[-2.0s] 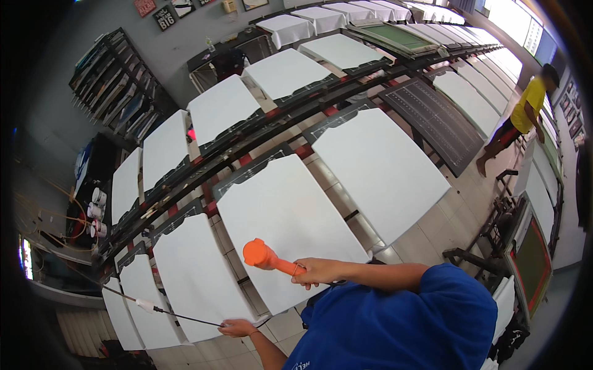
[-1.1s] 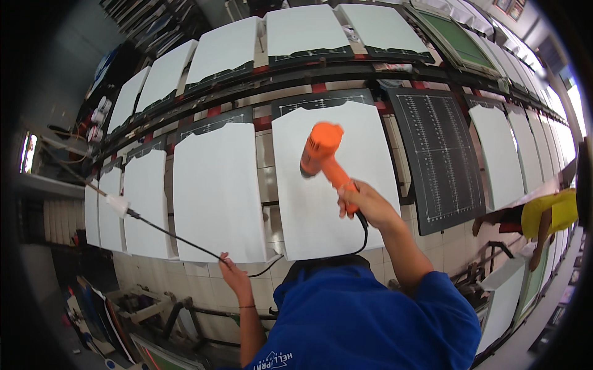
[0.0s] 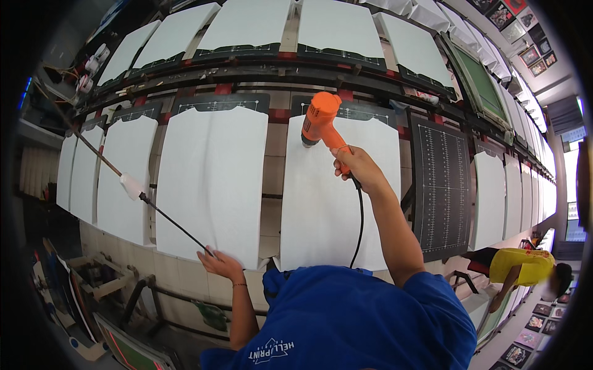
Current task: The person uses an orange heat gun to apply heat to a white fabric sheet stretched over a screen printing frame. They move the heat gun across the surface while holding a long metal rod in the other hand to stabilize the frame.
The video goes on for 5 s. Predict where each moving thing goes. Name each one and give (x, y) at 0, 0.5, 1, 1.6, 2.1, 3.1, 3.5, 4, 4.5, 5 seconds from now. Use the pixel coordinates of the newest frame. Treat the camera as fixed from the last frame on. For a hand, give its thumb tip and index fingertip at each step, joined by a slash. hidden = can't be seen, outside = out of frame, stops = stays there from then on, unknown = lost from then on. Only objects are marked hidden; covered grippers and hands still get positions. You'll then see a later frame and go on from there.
orange heat gun: (325, 124) (326, 139) (336, 132) (350, 126) (361, 125) (402, 137) (407, 138) (392, 145) (405, 155) (384, 153)
right hand: (332, 151)/(334, 159) (341, 166)/(344, 173) (348, 162)/(350, 168) (359, 159)/(359, 165) (366, 157)/(365, 163) (398, 163)/(396, 168) (402, 164)/(399, 167) (402, 170)/(396, 175) (403, 184)/(399, 186) (388, 183)/(385, 188)

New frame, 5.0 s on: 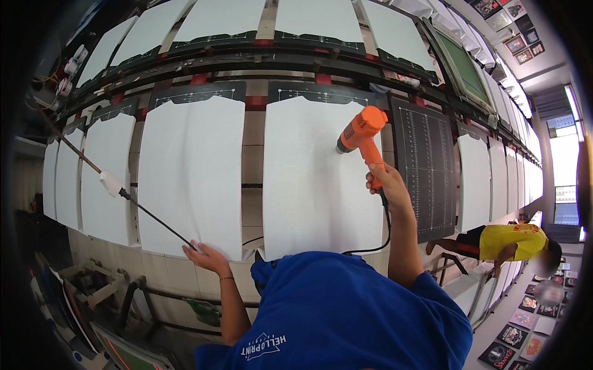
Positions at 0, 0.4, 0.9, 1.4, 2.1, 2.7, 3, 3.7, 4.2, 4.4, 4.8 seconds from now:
orange heat gun: (364, 134) (352, 121) (342, 118) (341, 121) (326, 144) (312, 159) (331, 158) (393, 159) (393, 154) (394, 154) (387, 167)
black power cord with white plug: (124, 193) (118, 188) (102, 193) (114, 178) (109, 183) (106, 186) stops
left hand: (198, 245)/(190, 243) (189, 246)/(186, 241) (167, 249)/(162, 248) (168, 242)/(167, 251) stops
right hand: (370, 165)/(367, 170) (361, 148)/(359, 154) (349, 149)/(348, 155) (351, 147)/(350, 153) (341, 177)/(339, 179) (330, 192)/(331, 194) (343, 194)/(341, 195) (389, 190)/(385, 193) (391, 185)/(387, 188) (393, 185)/(389, 188) (393, 200)/(389, 203)

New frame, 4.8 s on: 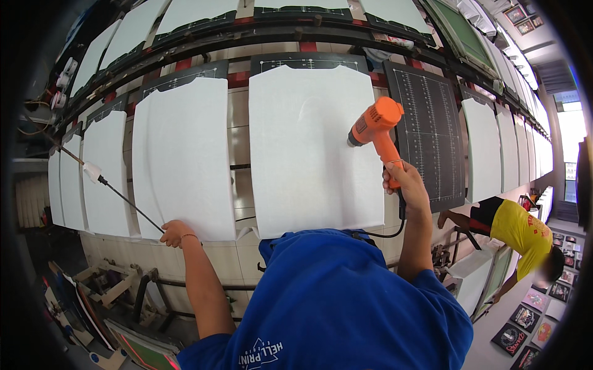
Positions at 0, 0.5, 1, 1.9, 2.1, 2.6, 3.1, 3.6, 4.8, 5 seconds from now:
orange heat gun: (379, 127) (303, 134) (371, 135) (313, 138) (366, 141) (321, 146) (363, 149) (328, 155) (294, 167) (346, 161)
right hand: (388, 163)/(385, 168) (317, 176)/(316, 178) (377, 172)/(374, 174) (325, 180)/(324, 184) (368, 178)/(366, 181) (327, 189)/(326, 191) (365, 188)/(361, 189) (334, 197)/(331, 197) (310, 209)/(310, 210) (354, 204)/(349, 200)

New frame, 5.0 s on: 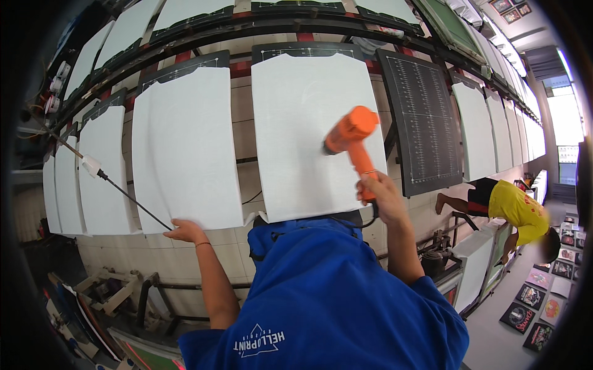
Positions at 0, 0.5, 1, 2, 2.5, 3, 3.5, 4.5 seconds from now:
orange heat gun: (353, 136) (354, 139) (351, 143) (342, 149) (381, 151) (325, 157) (398, 153) (305, 169)
left hand: (172, 221)/(165, 234) (172, 220)/(165, 234) (172, 220)/(165, 233) (177, 223)/(175, 232) (180, 221)/(183, 229) stops
right hand: (365, 176)/(358, 174) (361, 178)/(355, 178) (364, 183)/(358, 181) (359, 187)/(354, 189) (390, 187)/(382, 187) (346, 196)/(342, 196) (407, 186)/(398, 183) (331, 206)/(328, 205)

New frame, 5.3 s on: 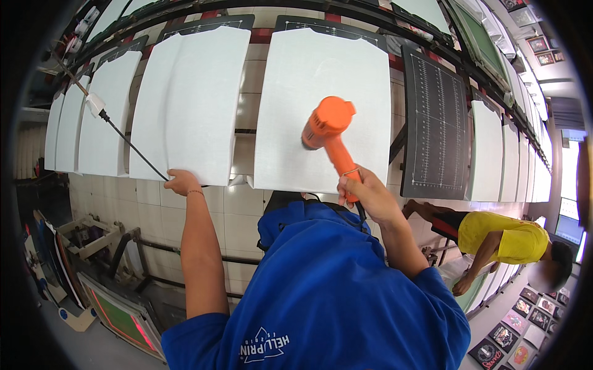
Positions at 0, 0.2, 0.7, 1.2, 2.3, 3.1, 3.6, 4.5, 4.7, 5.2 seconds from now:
orange heat gun: (330, 130) (306, 143) (343, 144) (359, 141) hidden (387, 146) (390, 139) (398, 138) (388, 132) (398, 114)
right hand: (340, 179)/(336, 179) (330, 184)/(326, 184) (361, 185)/(358, 186) (370, 188)/(368, 190) unknown

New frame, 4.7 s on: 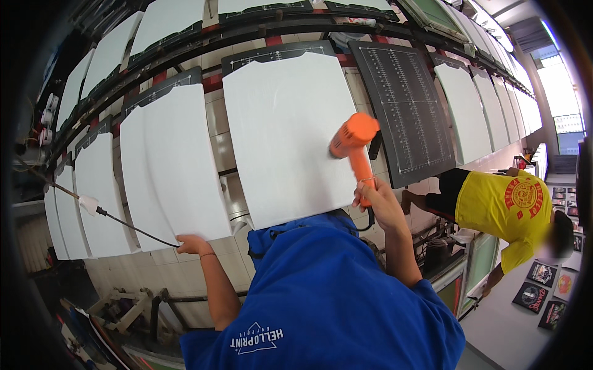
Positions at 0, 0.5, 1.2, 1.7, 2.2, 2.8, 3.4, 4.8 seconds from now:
orange heat gun: (356, 144) (360, 123) (373, 129) (250, 173) (367, 127) (325, 127) (277, 155) (304, 152)
black power cord with white plug: (101, 211) (106, 213) (105, 207) hidden hidden hidden hidden (60, 227)
left hand: (176, 237)/(182, 245) (176, 235)/(180, 245) (178, 224)/(170, 239) (181, 197)/(167, 209) (188, 188)/(174, 198) (188, 186)/(173, 196) (183, 194)/(169, 203) (174, 184)/(175, 157)
right hand: (361, 183)/(357, 186) (352, 165)/(350, 167) (359, 170)/(356, 167) (285, 208)/(281, 201) (349, 168)/(347, 162) (321, 174)/(320, 168) (295, 199)/(290, 184) (314, 202)/(310, 186)

